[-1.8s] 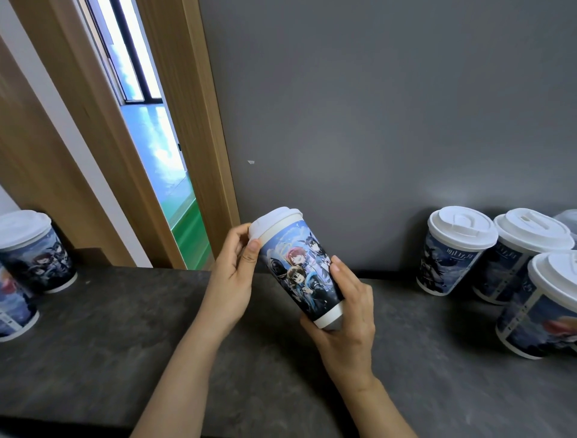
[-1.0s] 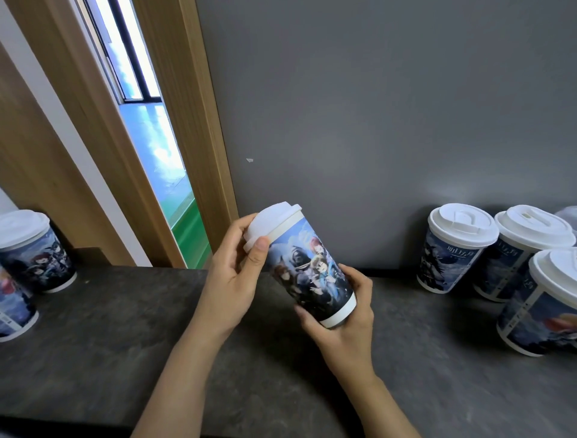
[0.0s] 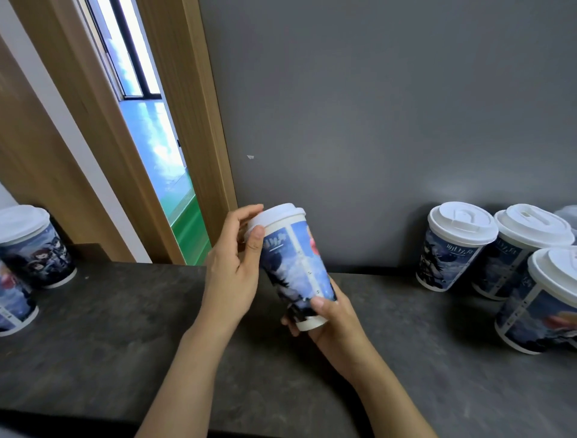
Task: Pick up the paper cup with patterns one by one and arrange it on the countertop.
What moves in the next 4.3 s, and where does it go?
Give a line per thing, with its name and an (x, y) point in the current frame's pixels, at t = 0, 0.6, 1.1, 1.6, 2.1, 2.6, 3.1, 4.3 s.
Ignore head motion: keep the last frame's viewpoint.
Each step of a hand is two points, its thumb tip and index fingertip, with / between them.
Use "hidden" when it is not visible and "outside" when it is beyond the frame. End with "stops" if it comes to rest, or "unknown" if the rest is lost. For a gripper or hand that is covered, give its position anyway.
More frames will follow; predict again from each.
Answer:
blue illustrated paper cup with white lid: (292, 266) (292, 274) (311, 264) (318, 264) (303, 273) (311, 269) (297, 279) (434, 291)
left hand: (260, 224)/(264, 212) (282, 226)/(276, 215) (274, 223)/(272, 214) (272, 232)/(277, 205) (271, 224)/(273, 216) (267, 231)/(272, 213) (284, 229)/(286, 210) (410, 304)/(424, 271)
right hand: (299, 302)/(287, 277) (295, 315)/(283, 290) (334, 278)/(283, 281) (342, 273)/(294, 275) (325, 274)/(279, 290) (335, 277)/(290, 277) (297, 305)/(285, 285) (375, 316)/(411, 287)

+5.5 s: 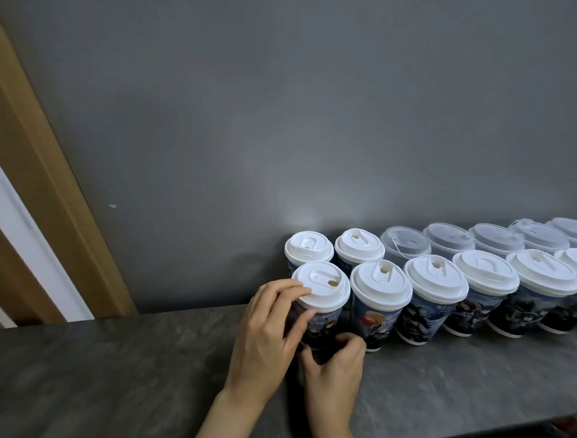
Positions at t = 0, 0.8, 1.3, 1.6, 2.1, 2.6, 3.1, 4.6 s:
blue illustrated paper cup with white lid: (320, 305) hidden hidden hidden (198, 330) stops
blue illustrated paper cup with white lid: outside outside outside outside (73, 321) (79, 316) (64, 333) (71, 331)
left hand: (308, 309)/(306, 290) outside outside outside outside outside outside outside
right hand: (302, 352)/(330, 339) (38, 400)/(28, 399) outside outside (12, 386)/(60, 328) (6, 373)/(62, 323) (9, 362)/(37, 348) (36, 375)/(49, 320)

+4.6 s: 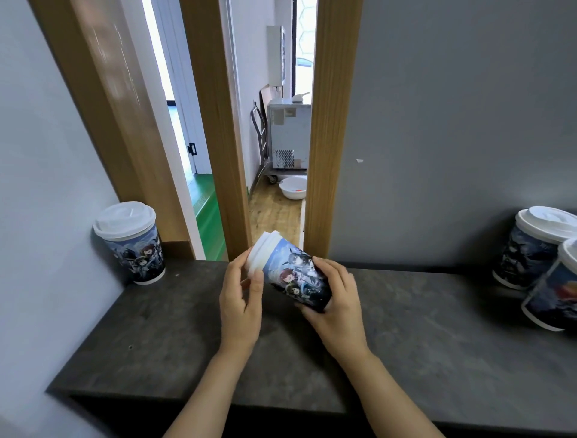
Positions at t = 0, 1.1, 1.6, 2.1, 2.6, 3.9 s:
right hand: (296, 304)/(313, 259) (294, 307)/(317, 259) (290, 305)/(317, 262) (285, 304)/(302, 261) (285, 311)/(305, 264) (289, 308)/(310, 260)

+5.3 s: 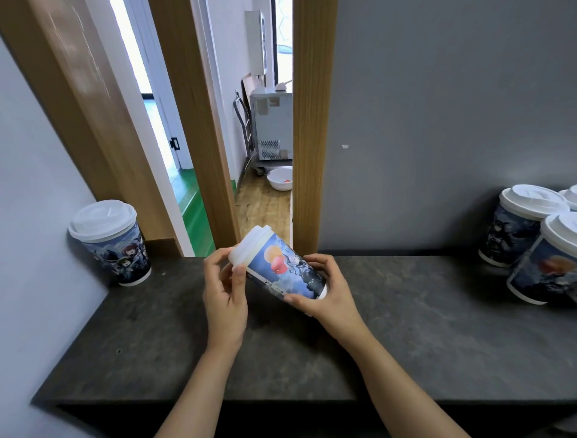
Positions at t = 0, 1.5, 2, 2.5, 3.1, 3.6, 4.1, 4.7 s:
blue illustrated paper cup with white lid: (278, 266) (302, 261) (312, 262) stops
blue illustrated paper cup with white lid: (112, 243) (112, 243) (110, 243) (119, 235) (210, 268) (216, 287) (167, 277) (200, 269)
left hand: (240, 261)/(232, 251) (224, 273)/(216, 250) (173, 262)/(111, 269) (162, 252)/(116, 265) (224, 308)/(187, 265) (228, 325)/(188, 272) (150, 294)/(145, 280) (169, 280)/(157, 254)
right hand: (284, 298)/(301, 261) (298, 299)/(315, 255) (292, 301)/(312, 262) (290, 305)/(321, 263) (320, 294)/(342, 269) (252, 303)/(261, 258) (213, 267)/(218, 231) (241, 284)/(255, 250)

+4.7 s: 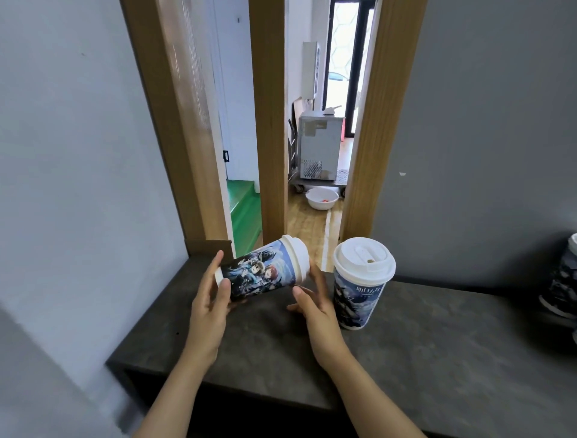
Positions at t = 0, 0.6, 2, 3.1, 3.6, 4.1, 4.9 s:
blue illustrated paper cup with white lid: (263, 269) (269, 275) (270, 291) (265, 284) (274, 282) (272, 281) (264, 283)
left hand: (232, 276)/(222, 252) (236, 281)/(229, 284) (238, 287)/(233, 256) (257, 264)/(256, 235) (234, 266)/(257, 244) (252, 264)/(253, 246) (229, 263)/(234, 249)
right hand: (290, 290)/(305, 261) (305, 280)/(311, 257) (262, 320)/(281, 277) (254, 324)/(283, 268) (257, 328)/(285, 273) (270, 321)/(296, 264) (262, 320)/(289, 273)

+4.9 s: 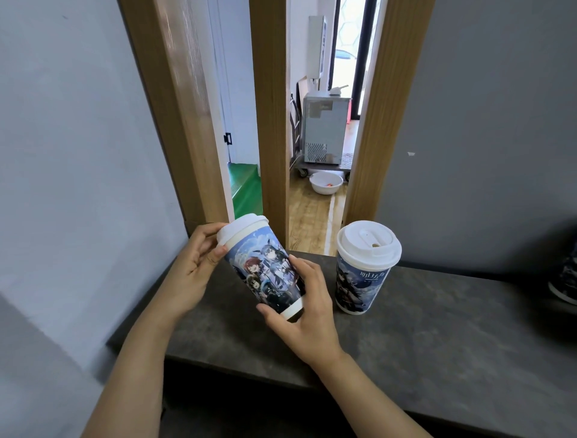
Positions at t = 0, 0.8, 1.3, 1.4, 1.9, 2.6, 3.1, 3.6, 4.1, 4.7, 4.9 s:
blue illustrated paper cup with white lid: (262, 266) (270, 264) (280, 258) (267, 265) (271, 269) (272, 270) (285, 260) (275, 263) (270, 265) (270, 271) (267, 267)
left hand: (227, 246)/(232, 231) (263, 223)/(251, 199) (255, 234)/(258, 214) (254, 233)/(253, 215) (262, 236)/(246, 220) (251, 232)/(253, 210) (252, 233)/(253, 203) (266, 241)/(262, 214) (243, 237)/(239, 222) (247, 238)/(252, 219) (251, 242)/(242, 220)
right hand: (261, 303)/(290, 256) (289, 279)/(270, 269) (305, 267)/(262, 273) (283, 282)/(258, 277) (277, 290)/(259, 284) (283, 290)/(255, 281) (300, 280)/(270, 272) (274, 302)/(289, 271) (279, 290)/(274, 272) (290, 275)/(257, 280) (274, 295)/(282, 270)

